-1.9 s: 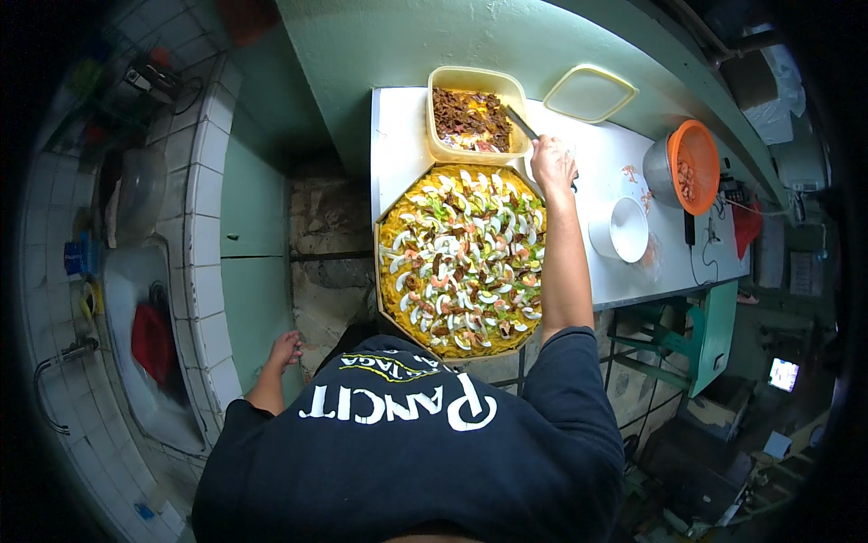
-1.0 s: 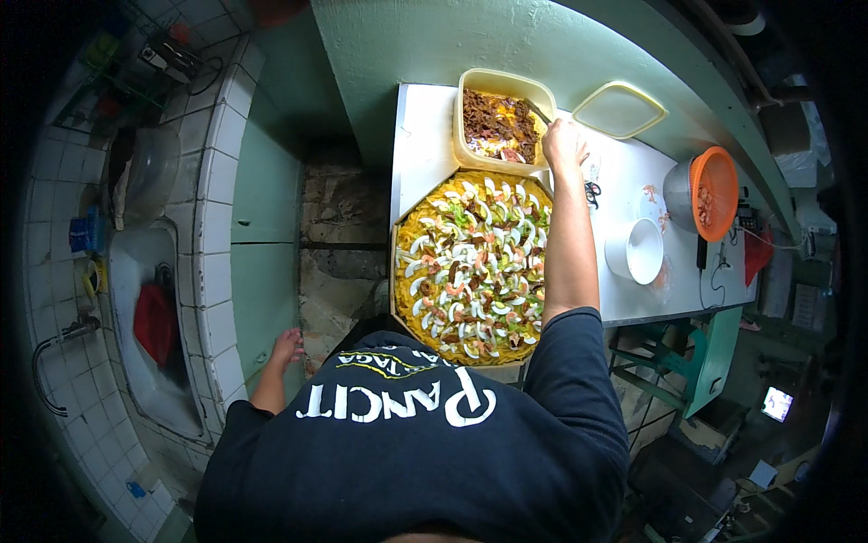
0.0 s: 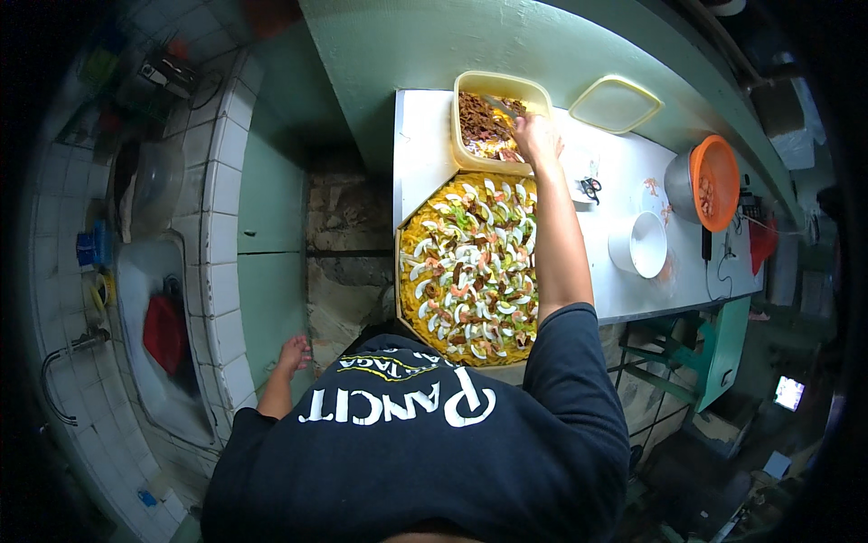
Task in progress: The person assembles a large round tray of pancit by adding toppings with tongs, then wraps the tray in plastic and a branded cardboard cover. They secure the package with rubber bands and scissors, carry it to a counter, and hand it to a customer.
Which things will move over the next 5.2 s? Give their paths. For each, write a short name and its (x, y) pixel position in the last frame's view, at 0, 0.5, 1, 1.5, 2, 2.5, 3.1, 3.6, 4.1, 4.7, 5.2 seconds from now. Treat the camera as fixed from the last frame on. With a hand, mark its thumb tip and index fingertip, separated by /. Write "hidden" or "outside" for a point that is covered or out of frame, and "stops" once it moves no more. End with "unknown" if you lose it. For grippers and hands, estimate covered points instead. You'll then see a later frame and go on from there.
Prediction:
metal tongs: (505, 109) (526, 118) (517, 124) (616, 217) (580, 283) (633, 234) (584, 196) (575, 187) (625, 229) (606, 213) (606, 213)
yellow plastic container lid: (616, 105) (616, 105) (616, 105) (616, 105) (616, 105) (616, 105) (605, 94) (590, 100) (483, 104) stops
octagonal tray of pancit: (484, 269) (484, 269) (484, 269) (484, 269) (484, 269) (484, 269) (484, 269) (484, 269) (484, 269) (452, 253) (466, 249)
left hand: (304, 341)/(306, 337) (302, 335)/(304, 332) (301, 337)/(302, 333) (304, 325)/(306, 322) (318, 326)/(320, 321) (290, 176)/(267, 162) (545, 93)/(552, 74) (565, 79)/(571, 67) (422, 131)/(443, 120) (332, 228)/(341, 241) (356, 221)/(357, 230)
right hand: (522, 125)/(525, 123) (539, 129)/(544, 133) (532, 132)/(536, 135) (623, 230)/(623, 224) (577, 277)/(578, 269) (623, 238)/(618, 235) (553, 199)/(554, 197) (512, 198)/(525, 186) (557, 237)/(557, 227) (554, 246)/(540, 252) (564, 239)/(544, 236)

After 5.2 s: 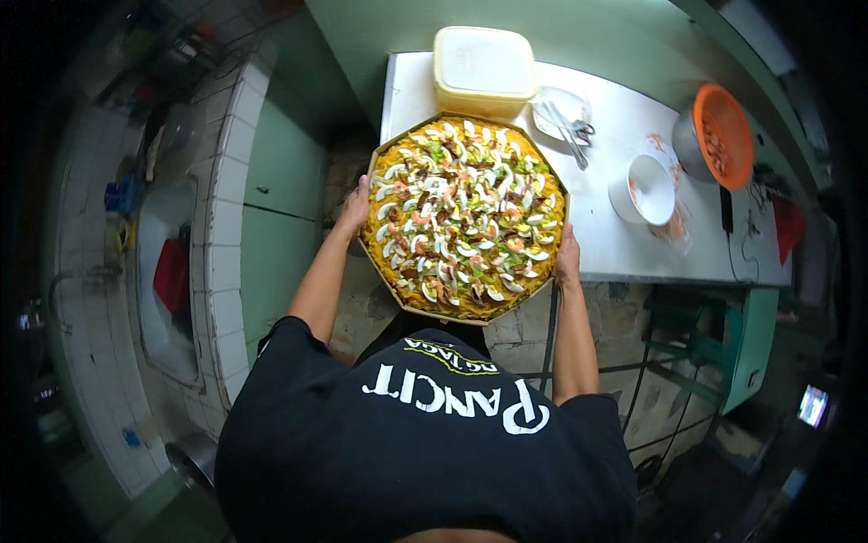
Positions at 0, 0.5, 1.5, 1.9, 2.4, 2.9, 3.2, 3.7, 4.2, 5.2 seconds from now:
octagonal tray of pancit: (464, 217) (456, 223) (571, 209) (666, 243) (667, 242) (663, 244) (661, 245) stops
clear plastic sheet: hidden hidden hidden hidden (755, 160) (755, 160) (755, 160) (755, 160) (755, 160) (772, 229)
black-handled scissors: hidden hidden hidden (737, 217) (737, 217) (737, 217) (737, 217) (732, 264) (716, 217) (716, 217)
left hand: (364, 176)/(368, 190) (358, 185)/(374, 191) (543, 141)/(539, 154) (670, 202)/(666, 207) (679, 201)/(670, 205) (684, 202)/(677, 207) (690, 212)/(682, 215) (697, 217)/(690, 215) (662, 283)/(652, 287) (715, 240)/(712, 230)
right hand: (570, 225)/(551, 222) (566, 230)/(549, 231) (661, 238)/(647, 234) (716, 258)/(709, 259) (726, 257)/(719, 258) (729, 260)/(723, 262) (731, 267)/(725, 267) (743, 270)/(746, 264) (764, 197)/(761, 197) (760, 277)/(758, 276)

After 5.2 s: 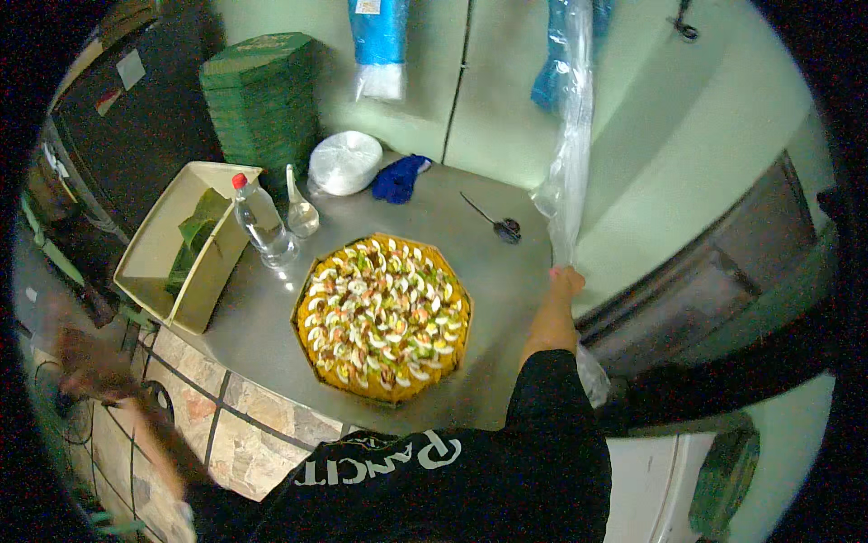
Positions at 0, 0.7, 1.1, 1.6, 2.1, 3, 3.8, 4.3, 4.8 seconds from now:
clear plastic sheet: (570, 170) (615, 462) outside hidden outside outside outside outside outside
left hand: (123, 334)/(102, 323) (250, 540)/(232, 518) outside unknown
right hand: (565, 261)/(560, 263) outside unknown

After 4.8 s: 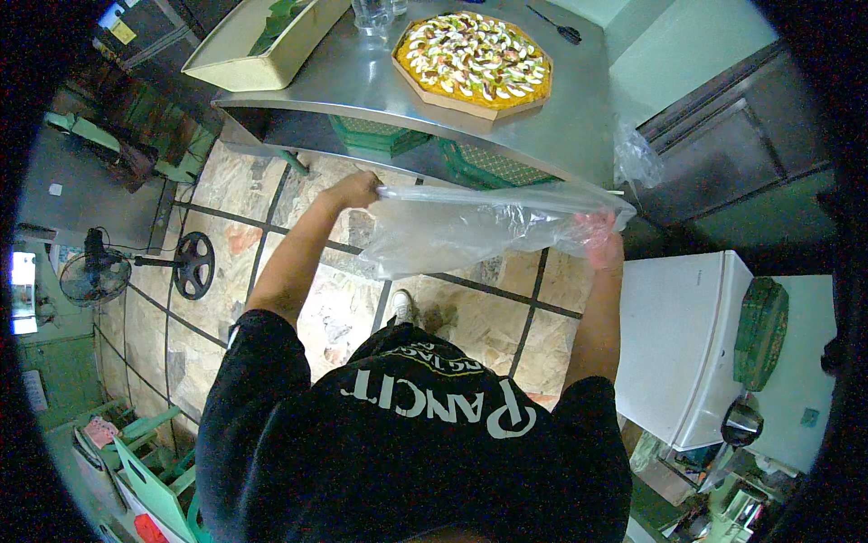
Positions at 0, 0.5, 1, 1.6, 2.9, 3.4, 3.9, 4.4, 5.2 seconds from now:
clear plastic sheet: (486, 228) (472, 178) (440, 206) (463, 139) (481, 58) (479, 64) (486, 68) stops
left hand: (382, 198)/(385, 189) (333, 141)/(340, 132) (310, 139)/(314, 139) outside/(381, 1) outside outside outside (727, 206)/(729, 205) (799, 290)/(798, 283)
right hand: (609, 212)/(591, 203) (581, 202)/(584, 194) (560, 198)/(558, 195) (598, 69)/(596, 70) outside outside/(576, 1) (644, 50)/(641, 51) (726, 303)/(723, 301) (782, 359)/(777, 363)

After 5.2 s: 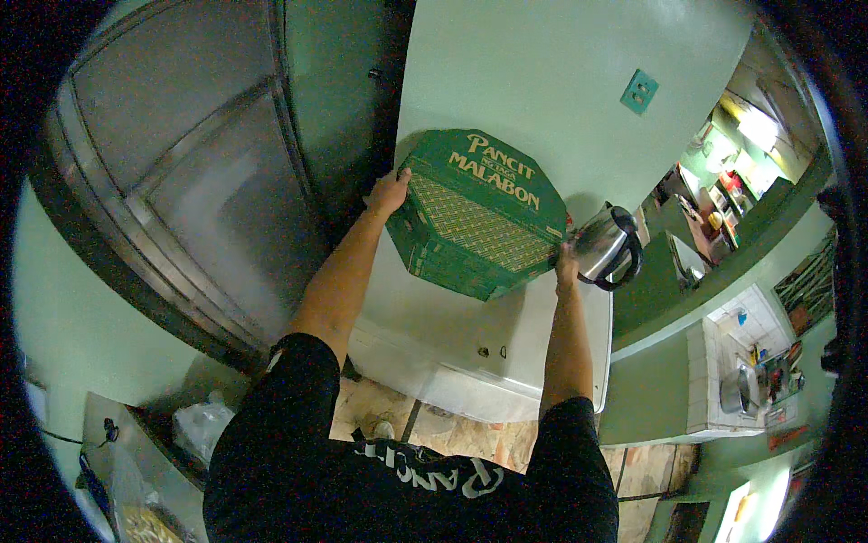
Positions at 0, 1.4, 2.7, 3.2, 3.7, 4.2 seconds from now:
green branded cardboard cover: (479, 208) (377, 473) (134, 501) (128, 503) (106, 487) (108, 481)
left hand: (402, 170)/(385, 164) outside unknown
right hand: (557, 240)/(557, 243) (525, 494)/(512, 486) (95, 471)/(102, 468) (86, 471)/(91, 465) (64, 443)/(60, 437) (64, 432)/(70, 432)

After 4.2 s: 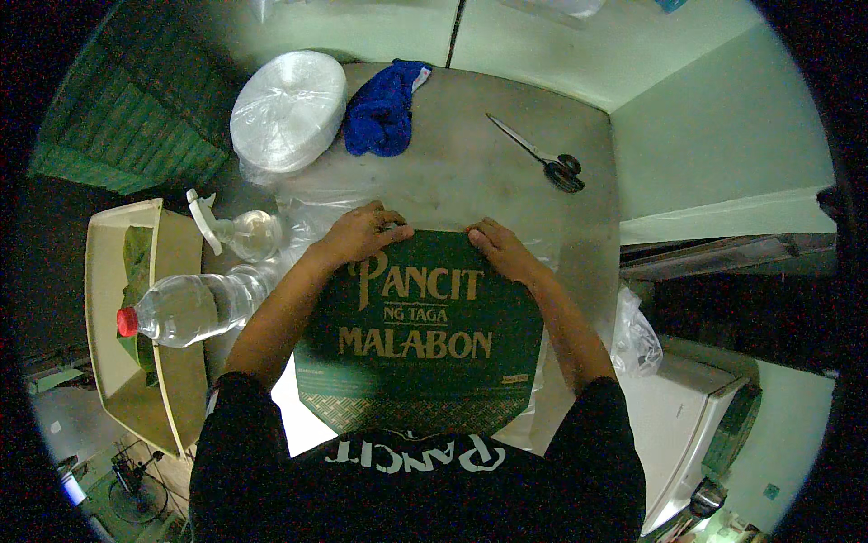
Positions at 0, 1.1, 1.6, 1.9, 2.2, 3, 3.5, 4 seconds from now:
clear plastic sheet: (301, 414) (301, 414) (301, 414) (301, 414) (301, 414) (301, 414) (458, 483) (480, 473)
green branded cardboard cover: (418, 339) (414, 342) (423, 338) (424, 339) (422, 341) (429, 358) (431, 373) (431, 373)
black-handled scissors: (544, 159) (544, 159) (544, 159) (544, 159) (544, 159) (547, 159) (599, 279) (591, 365)
left hand: (407, 233)/(395, 226) (397, 255)/(383, 256) (323, 296)/(335, 298) (322, 311)/(317, 304) (319, 324)/(307, 315) (366, 481)/(343, 472) (567, 526)/(567, 522) (555, 540)/(555, 535)
right hand: (471, 233)/(469, 234) (495, 241)/(492, 252) (539, 287)/(522, 298) (558, 313)/(545, 328) (573, 364)/(557, 373) (614, 239)/(625, 227) (655, 394)/(664, 386) (635, 479)/(634, 473)

